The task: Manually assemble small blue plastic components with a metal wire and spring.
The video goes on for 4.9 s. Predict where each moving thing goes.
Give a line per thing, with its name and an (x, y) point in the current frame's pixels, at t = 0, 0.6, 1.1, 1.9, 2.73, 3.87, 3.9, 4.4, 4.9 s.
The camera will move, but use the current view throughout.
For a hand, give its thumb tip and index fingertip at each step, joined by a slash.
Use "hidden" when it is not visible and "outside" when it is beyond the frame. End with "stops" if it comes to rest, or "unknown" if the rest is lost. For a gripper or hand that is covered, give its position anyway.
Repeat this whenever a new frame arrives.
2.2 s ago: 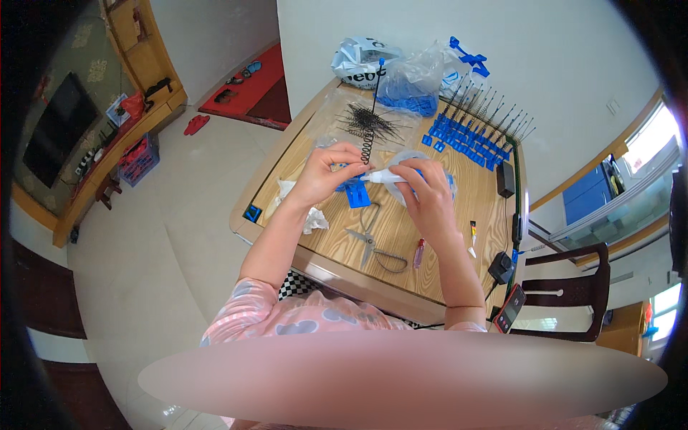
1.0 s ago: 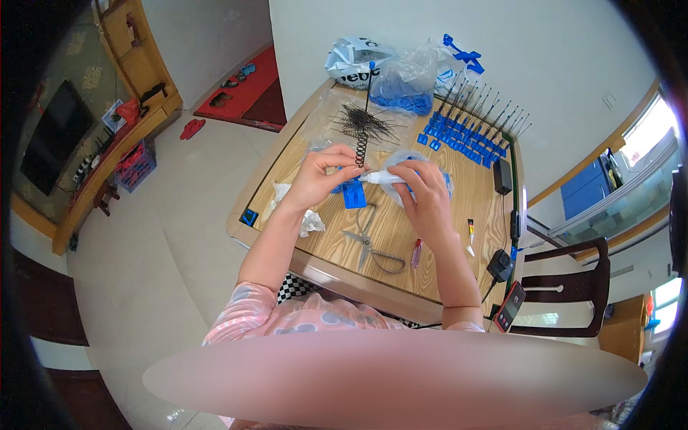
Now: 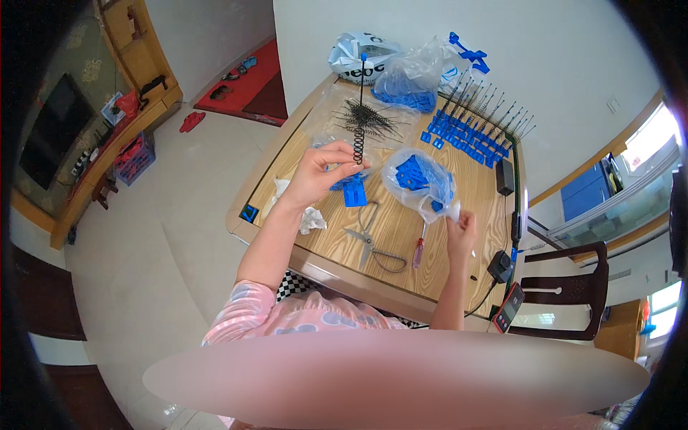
small white glue bottle: (454, 212) (451, 238) stops
right hand: (450, 217)/(459, 213) (456, 221)/(461, 213) (360, 190)/(358, 186) (360, 186)/(361, 185) (362, 185)/(365, 185) stops

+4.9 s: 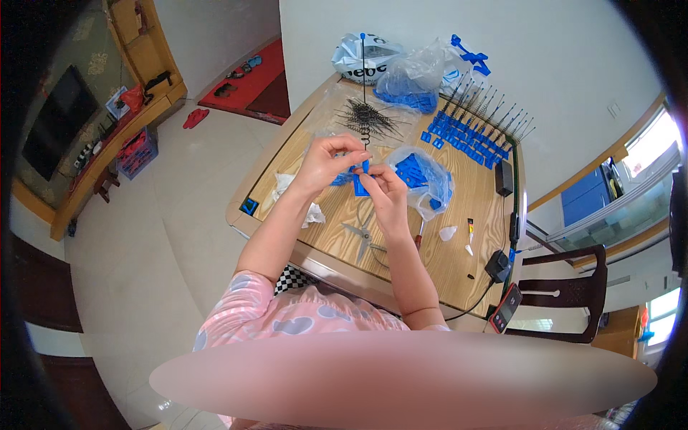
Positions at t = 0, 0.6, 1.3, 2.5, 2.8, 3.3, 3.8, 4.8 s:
blue plastic assembly with black spring wire: (363, 172) (362, 174) (362, 174) (361, 175) (361, 174) (362, 174) (362, 169) (351, 182)
left hand: (364, 158)/(364, 159) (363, 160)/(361, 160) (364, 162)/(361, 163) (362, 160)/(363, 158) (361, 161)/(362, 160) (363, 160)/(361, 162) (366, 150)/(364, 153) (351, 168)/(347, 170)
right hand: (363, 177)/(365, 175) (361, 178)/(363, 176) (361, 180)/(363, 177) (359, 180)/(361, 177) (360, 179)/(362, 177) (360, 178)/(360, 176) (364, 170)/(360, 170) (351, 188)/(351, 186)

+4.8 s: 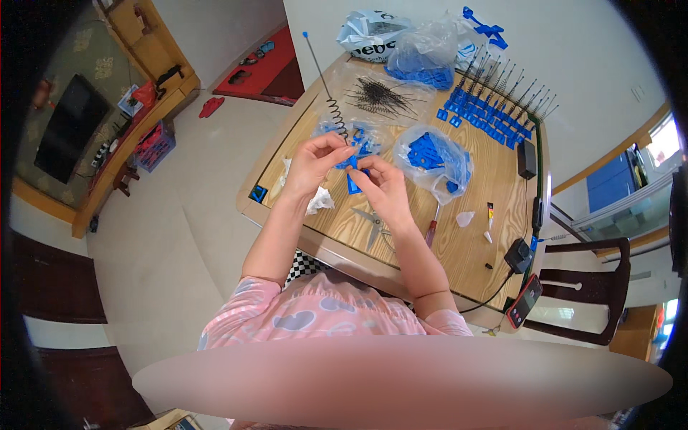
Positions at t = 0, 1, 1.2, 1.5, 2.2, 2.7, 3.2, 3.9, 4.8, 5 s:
blue plastic assembly with black spring wire: (353, 167) (365, 156) (366, 156) (369, 154) (369, 154) (368, 157) stops
left hand: (351, 151)/(347, 154) (361, 141)/(359, 143) (363, 142)/(361, 144) (366, 140)/(364, 142) (367, 140)/(362, 143) (364, 142)/(361, 146) (365, 142)/(361, 146) (362, 150)/(359, 151) stops
right hand: (353, 173)/(354, 170) (366, 164)/(365, 162) (367, 164)/(366, 163) (369, 161)/(367, 160) (369, 162)/(368, 161) (368, 164)/(367, 163) (369, 165)/(367, 163) (370, 170)/(373, 165) stops

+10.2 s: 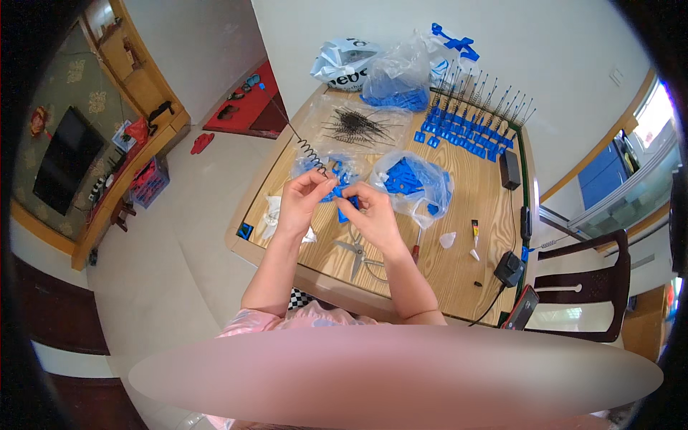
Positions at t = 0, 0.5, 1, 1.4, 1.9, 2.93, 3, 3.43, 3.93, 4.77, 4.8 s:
left hand: (333, 183)/(329, 186) (333, 185)/(330, 186) (332, 184)/(329, 187) (342, 168)/(342, 172) (339, 177)/(338, 181) (338, 178)/(335, 183) (339, 179)/(337, 182) (339, 177)/(337, 182) (337, 179)/(333, 185) stops
right hand: (340, 203)/(343, 198) (340, 200)/(343, 197) (338, 203)/(341, 201) (347, 187)/(343, 189) (346, 195)/(347, 195) stops

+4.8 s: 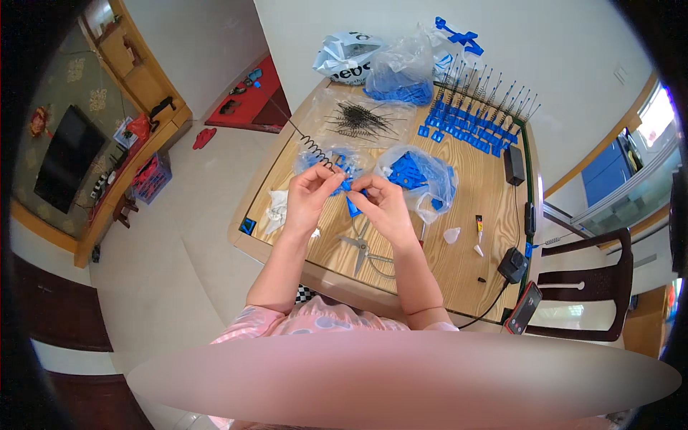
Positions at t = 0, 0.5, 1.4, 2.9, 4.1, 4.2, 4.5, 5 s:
blue plastic assembly with black spring wire: (347, 188) (348, 191) (355, 198) (366, 174) (346, 191) (346, 190) (342, 192) (341, 194)
left hand: (341, 177)/(337, 182) (339, 182)/(337, 185) (339, 191)/(335, 192) (325, 223)/(319, 219) (332, 185)/(333, 176) (333, 186)/(334, 177) (330, 186)/(332, 178) (331, 188)/(330, 181)
right hand: (352, 194)/(354, 191) (351, 197)/(355, 194) (360, 203)/(364, 197) (374, 168)/(363, 167) (353, 182)/(341, 184) (352, 182)/(340, 184) (347, 184)/(336, 184) (347, 186)/(335, 184)

